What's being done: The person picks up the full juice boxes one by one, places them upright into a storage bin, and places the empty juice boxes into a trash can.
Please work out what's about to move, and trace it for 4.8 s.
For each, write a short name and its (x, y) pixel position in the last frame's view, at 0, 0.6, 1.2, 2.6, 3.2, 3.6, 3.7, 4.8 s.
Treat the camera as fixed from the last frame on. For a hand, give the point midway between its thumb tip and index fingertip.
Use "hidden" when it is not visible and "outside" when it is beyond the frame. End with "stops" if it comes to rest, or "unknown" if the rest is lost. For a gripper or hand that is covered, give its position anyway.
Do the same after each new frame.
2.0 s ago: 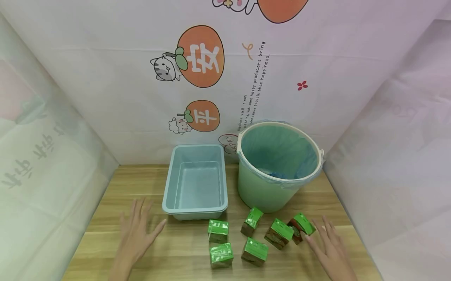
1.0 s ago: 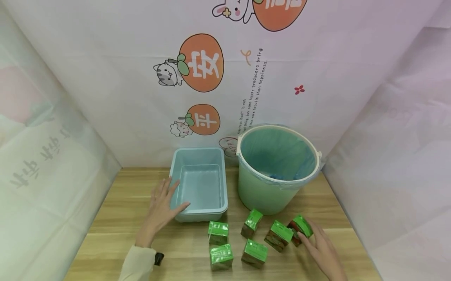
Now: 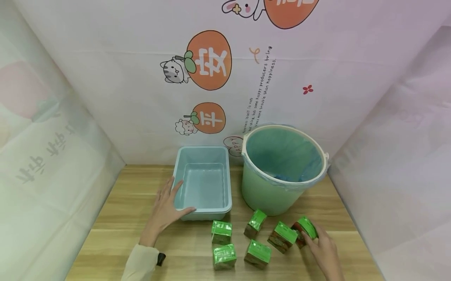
green and brown juice box: (304, 230) (306, 228) (302, 219) (253, 199) (226, 193) (213, 188) (212, 188) (192, 194)
right hand: (311, 228) (314, 224) (309, 214) (258, 192) (229, 186) (216, 182) (214, 181) (193, 189)

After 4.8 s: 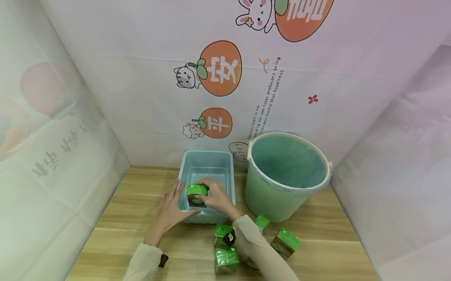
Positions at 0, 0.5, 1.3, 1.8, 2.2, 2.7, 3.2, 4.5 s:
green and brown juice box: (197, 195) (192, 200) (192, 202) stops
right hand: (199, 191) (194, 197) (195, 201) stops

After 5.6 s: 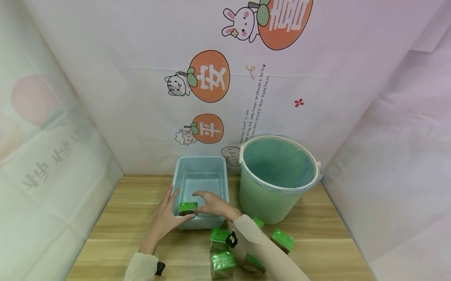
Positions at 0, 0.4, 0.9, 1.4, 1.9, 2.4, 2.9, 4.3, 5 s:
right hand: (197, 203) (202, 203) (216, 203) (231, 209) (244, 216) (257, 221) (268, 225) (281, 238) (282, 238)

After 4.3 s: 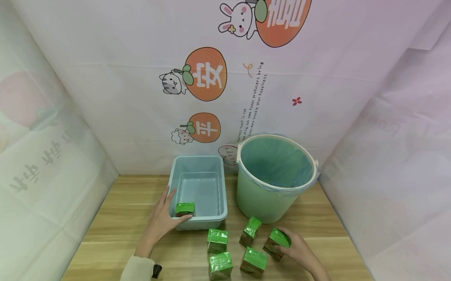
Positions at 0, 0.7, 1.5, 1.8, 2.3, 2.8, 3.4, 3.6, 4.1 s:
green and brown juice box: (277, 244) (275, 243) (275, 242) (275, 241) (276, 238) (279, 235) (280, 231) (278, 229) (272, 222)
right hand: (279, 238) (279, 238) (279, 237) (279, 237) (282, 232) (284, 226) (285, 221) (284, 219) (276, 211)

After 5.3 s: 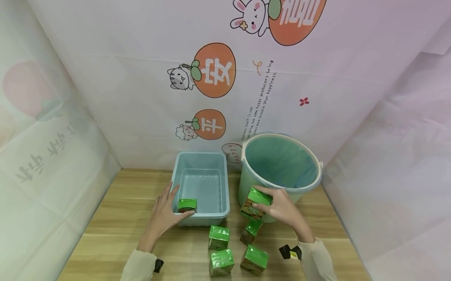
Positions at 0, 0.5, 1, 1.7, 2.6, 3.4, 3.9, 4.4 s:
green and brown juice box: (256, 204) (245, 197) (234, 197) (221, 194) (211, 201) (212, 203) stops
right hand: (257, 196) (245, 188) (234, 189) (221, 188) (209, 197) (211, 201) stops

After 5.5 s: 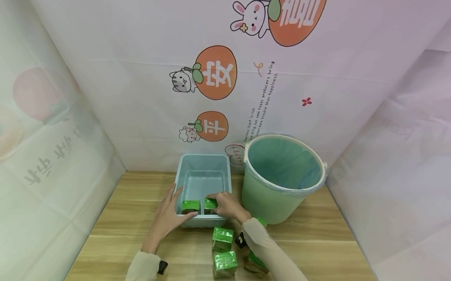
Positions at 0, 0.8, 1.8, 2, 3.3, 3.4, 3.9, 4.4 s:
right hand: (212, 205) (211, 207) (211, 205) (212, 205) (246, 223) (248, 226) (253, 229) (256, 229)

